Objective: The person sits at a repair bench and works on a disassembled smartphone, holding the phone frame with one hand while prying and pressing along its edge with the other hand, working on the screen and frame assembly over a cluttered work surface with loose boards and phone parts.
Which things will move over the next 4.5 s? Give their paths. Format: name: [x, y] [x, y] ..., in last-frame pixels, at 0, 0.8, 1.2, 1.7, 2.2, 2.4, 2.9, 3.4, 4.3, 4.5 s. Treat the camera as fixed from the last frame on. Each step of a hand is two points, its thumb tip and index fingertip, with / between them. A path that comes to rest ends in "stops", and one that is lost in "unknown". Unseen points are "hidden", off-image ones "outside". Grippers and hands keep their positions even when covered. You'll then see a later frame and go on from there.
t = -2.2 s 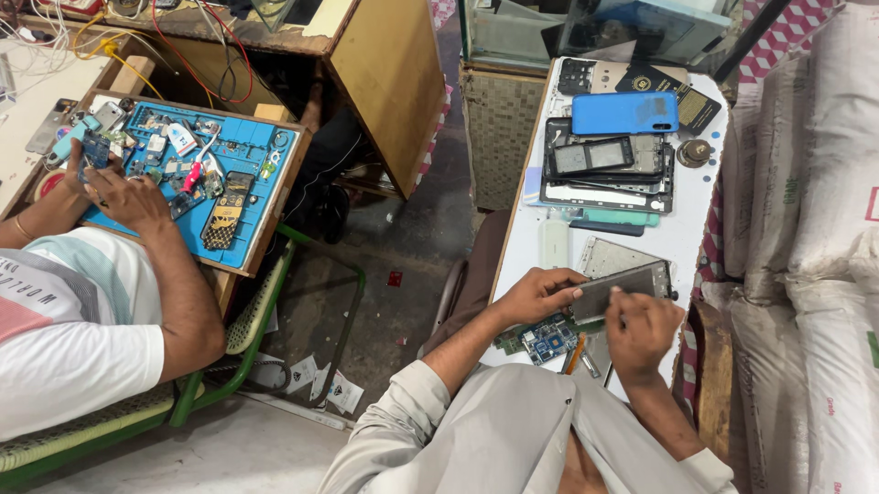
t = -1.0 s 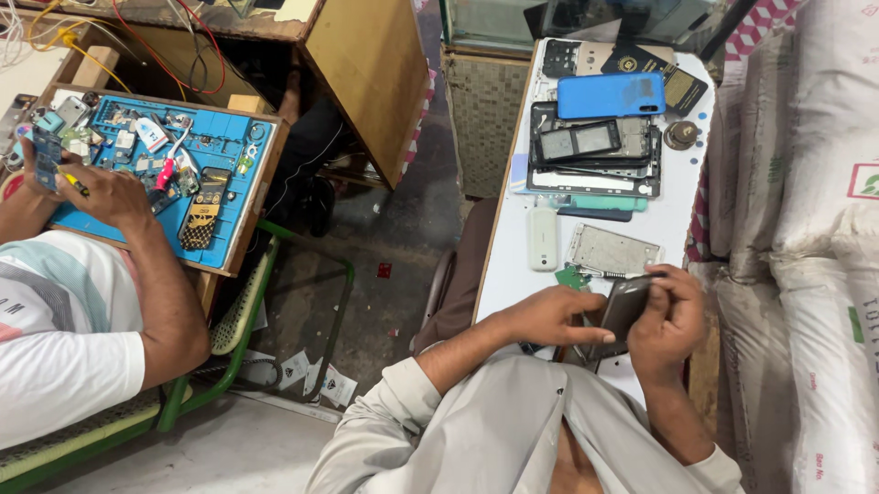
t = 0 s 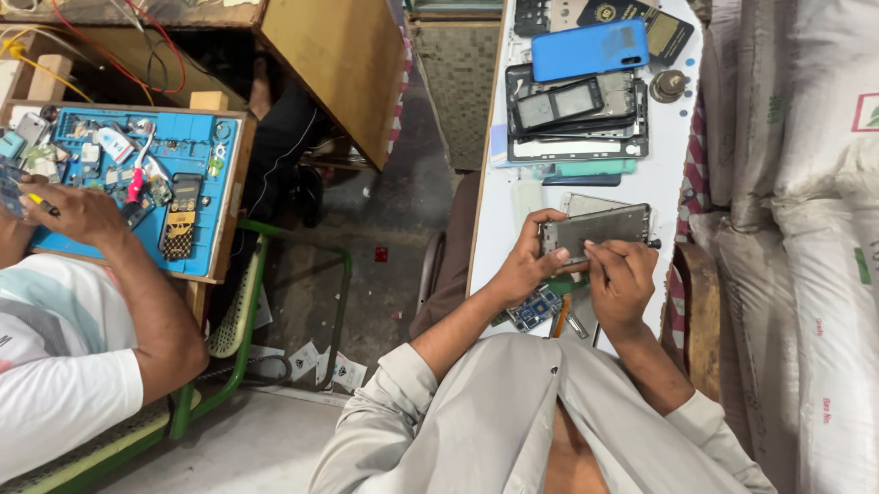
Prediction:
left hand: [566, 250]/[563, 218] [555, 226]/[566, 223] [554, 224]/[568, 228] [558, 231]/[588, 218] [566, 244]/[595, 227] [563, 246]/[595, 230] [566, 253]/[595, 238] [568, 263]/[593, 245] stops
right hand: [587, 252]/[587, 246] [575, 252]/[578, 251] [581, 250]/[583, 247] [580, 250]/[581, 243] [573, 260]/[572, 254] [598, 243]/[602, 236] [589, 249]/[591, 249] [594, 252]/[598, 249] [604, 247]/[606, 237] [581, 255]/[584, 252]

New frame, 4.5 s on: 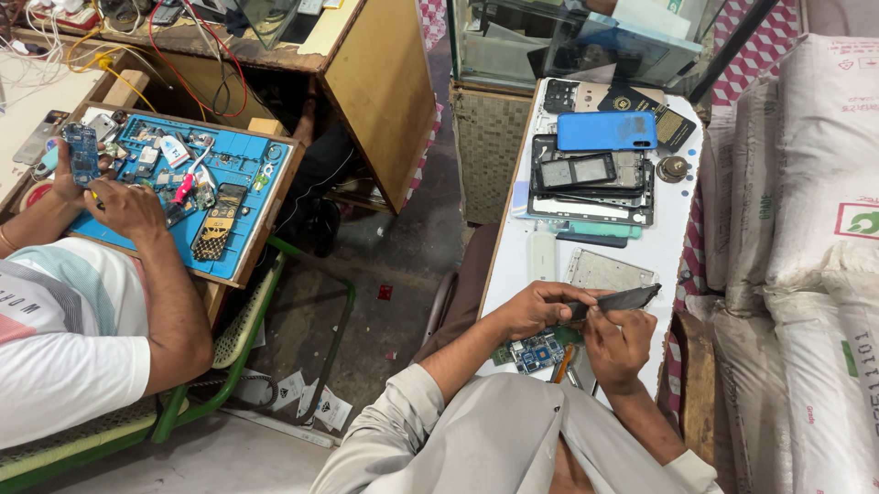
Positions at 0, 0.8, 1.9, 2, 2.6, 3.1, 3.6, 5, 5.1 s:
left hand: [569, 311]/[594, 303] [571, 308]/[595, 305] [572, 307]/[593, 301] [573, 303]/[595, 300] [575, 294]/[590, 296] [576, 293]/[603, 286] [576, 295]/[600, 289] [560, 296]/[591, 294] [562, 296]/[591, 294]
right hand: [586, 310]/[590, 306] [581, 319]/[583, 311] [600, 302]/[604, 310] [587, 314]/[590, 310] [598, 310]/[600, 304] [603, 302]/[608, 299] [590, 308]/[595, 306] [609, 312]/[613, 312] [577, 321]/[579, 319]

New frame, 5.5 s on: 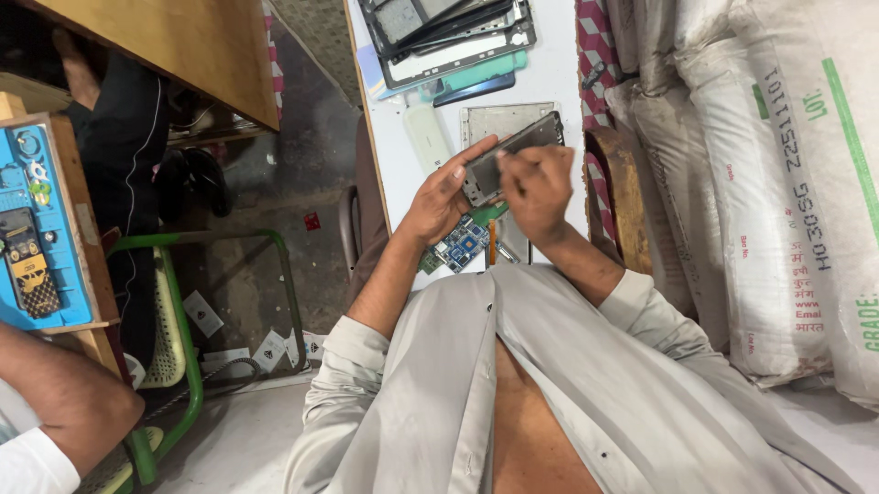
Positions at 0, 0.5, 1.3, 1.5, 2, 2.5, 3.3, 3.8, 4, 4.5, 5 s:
dark gray phone frame: [512, 158] [513, 158] [511, 158] [510, 164] [513, 146] [516, 144] [519, 142] [516, 140] [521, 140] [518, 143] [519, 154]
left hand: [457, 164]/[493, 141] [461, 163]/[496, 143] [461, 150]/[502, 129] [466, 149]/[505, 136] [476, 153]/[502, 129] [469, 153]/[496, 127] [478, 146]/[504, 124] [477, 151]/[500, 127] [483, 148]/[503, 126] [479, 146]/[500, 129] [478, 162]/[491, 146]
right hand: [503, 167]/[501, 157] [493, 173]/[489, 166] [494, 160]/[485, 155] [489, 165]/[481, 158] [495, 159]/[491, 152] [508, 143]/[508, 135] [499, 152]/[497, 145] [509, 142]/[507, 130] [500, 149]/[494, 138] [519, 138]/[520, 136] [507, 166]/[501, 150]

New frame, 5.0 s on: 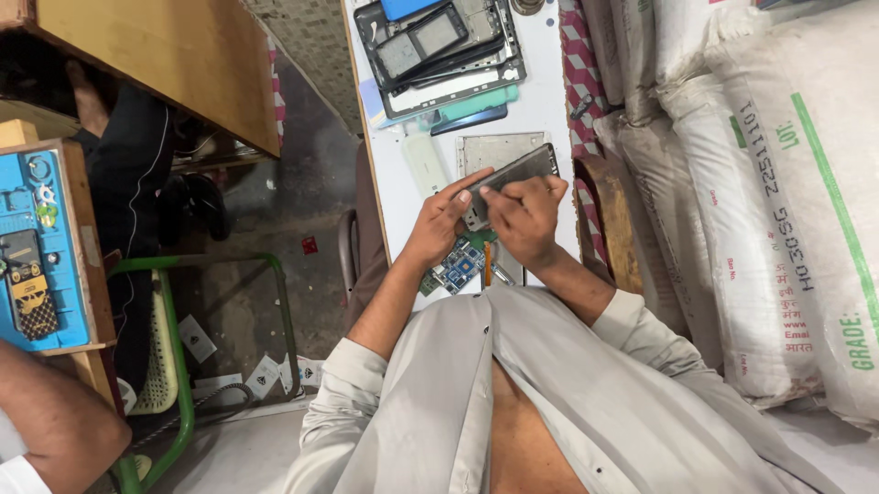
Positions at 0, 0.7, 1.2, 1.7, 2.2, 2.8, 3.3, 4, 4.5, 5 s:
dark gray phone frame: [510, 185] [506, 184] [495, 171] [547, 215] [483, 161] [499, 165] [501, 164] [500, 167] [495, 132] [491, 121]
left hand: [471, 193]/[484, 178] [460, 188]/[484, 172] [441, 172]/[469, 159] [469, 224]/[509, 194] [443, 162]/[456, 152] [466, 170]/[471, 151] [463, 170]/[469, 150] [457, 174]/[463, 164] [446, 132]/[451, 122] [461, 118]/[463, 101]
right hand: [498, 197]/[493, 182] [499, 197]/[496, 194] [584, 159]/[590, 151] [578, 164]/[583, 154] [561, 161]/[566, 153] [490, 178]/[491, 175] [490, 178]/[491, 172] [496, 174]/[498, 173] [495, 128]/[496, 121] [487, 122]/[484, 113]

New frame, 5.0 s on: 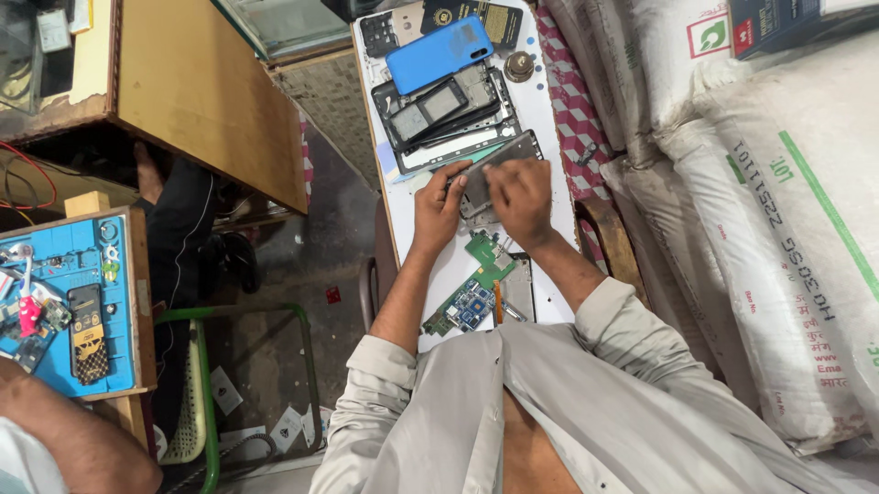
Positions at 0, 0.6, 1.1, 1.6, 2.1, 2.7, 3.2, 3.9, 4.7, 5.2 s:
right hand: [492, 174]/[489, 166] [488, 178]/[487, 171] [487, 183]/[482, 177] [490, 176]/[489, 173] [490, 180]/[487, 176] [489, 181]/[486, 175] [488, 182]/[483, 177] [470, 178]/[470, 173] stops

